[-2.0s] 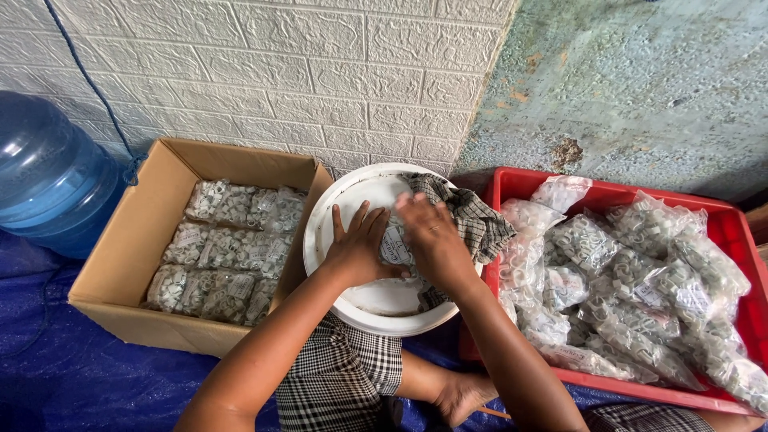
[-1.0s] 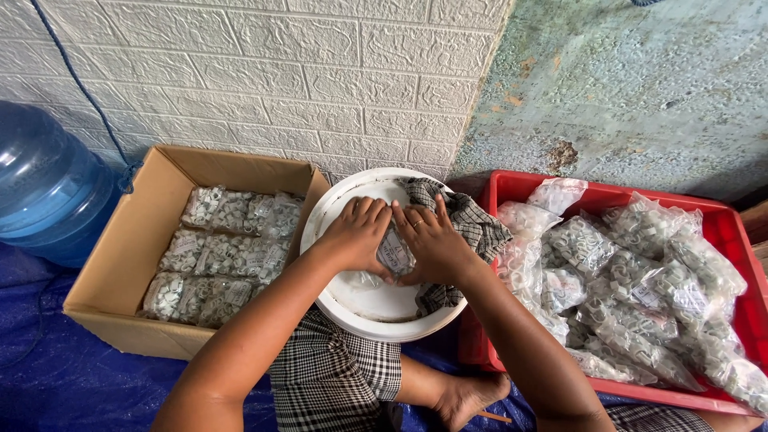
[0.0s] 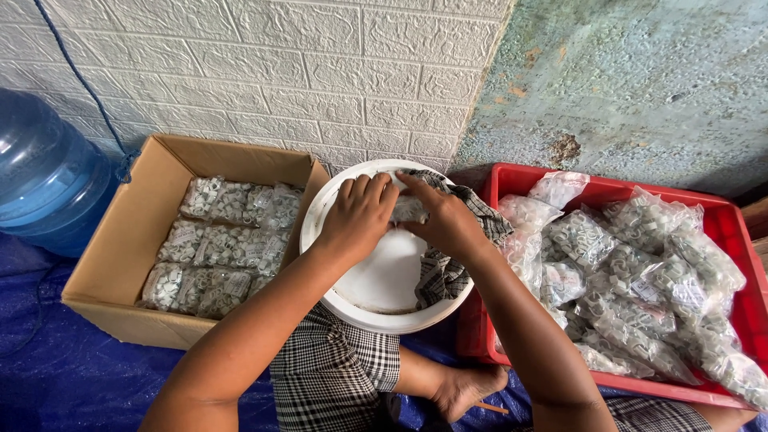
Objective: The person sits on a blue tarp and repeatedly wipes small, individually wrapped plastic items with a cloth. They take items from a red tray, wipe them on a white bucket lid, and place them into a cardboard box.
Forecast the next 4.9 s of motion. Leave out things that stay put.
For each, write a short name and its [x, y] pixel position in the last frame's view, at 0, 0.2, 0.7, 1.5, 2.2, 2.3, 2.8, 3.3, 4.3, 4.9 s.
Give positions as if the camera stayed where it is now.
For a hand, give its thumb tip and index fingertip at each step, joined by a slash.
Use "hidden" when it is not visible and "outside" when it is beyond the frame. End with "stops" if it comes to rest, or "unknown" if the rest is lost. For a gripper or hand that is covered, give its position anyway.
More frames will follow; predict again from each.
clear plastic bag of cable clips: [404, 210] [404, 225] [392, 255] [396, 240] [393, 255] [392, 251] [393, 261] [396, 266] [399, 259] [393, 247]
black and white checked cloth: [472, 221] [472, 221] [472, 221] [453, 220] [451, 221] [451, 221] [451, 221] [451, 221] [451, 221] [454, 216]
left hand: [386, 220]/[387, 195] [383, 217]/[384, 211] [391, 277]/[386, 237] [401, 253]/[391, 215] [404, 263]/[410, 215] [407, 271]/[408, 212] [391, 262]/[409, 210] [397, 272]/[415, 217] [417, 290]/[412, 214] [411, 283]/[396, 208]
right hand: [405, 230]/[401, 171] [412, 236]/[414, 176] [388, 305]/[399, 227] [414, 236]/[408, 228] [386, 279]/[390, 228] [387, 257]/[386, 214] [374, 291]/[395, 231] [373, 290]/[398, 231] [393, 281]/[397, 230] [385, 220]/[376, 219]

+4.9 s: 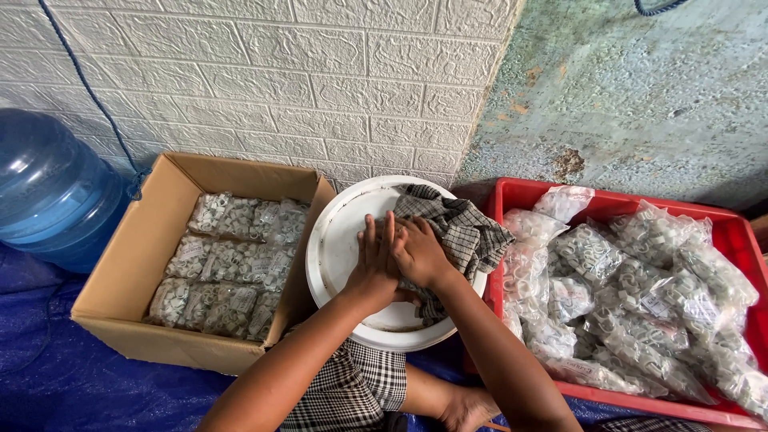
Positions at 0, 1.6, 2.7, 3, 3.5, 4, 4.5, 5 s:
left hand: [417, 302]/[402, 227] [399, 242]/[395, 214] [428, 305]/[401, 218] [423, 300]/[403, 217] [408, 289]/[398, 218] [409, 251]/[398, 219] [400, 254]/[401, 225] [418, 296]/[402, 229]
right hand: [392, 240]/[382, 238] [416, 282]/[415, 252] [408, 248]/[394, 230] [413, 237]/[399, 219] [413, 272]/[417, 228] [397, 283]/[414, 235] [388, 287]/[407, 239] [449, 263]/[418, 219]

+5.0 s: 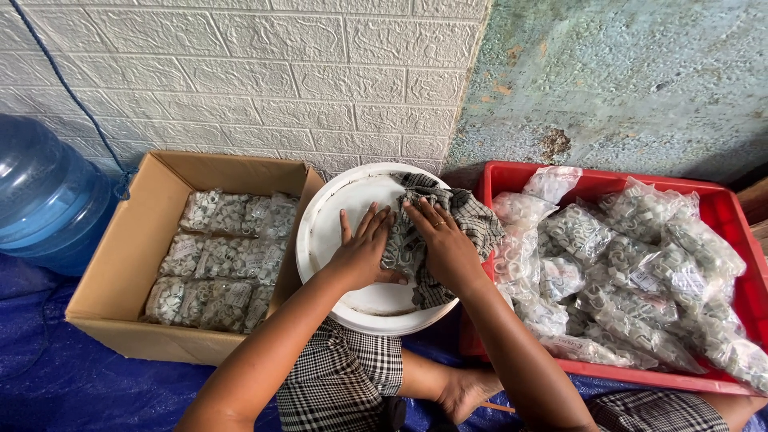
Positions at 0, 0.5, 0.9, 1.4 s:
clear plastic bag of cable clips: [400, 247] [400, 247] [386, 255] [392, 257]
left hand: [411, 280]/[392, 215] [402, 280]/[391, 214] [397, 283]/[390, 222] [375, 286]/[395, 230]
right hand: [440, 247]/[407, 204] [446, 262]/[420, 225] [396, 265]/[383, 228] [426, 269]/[394, 248]

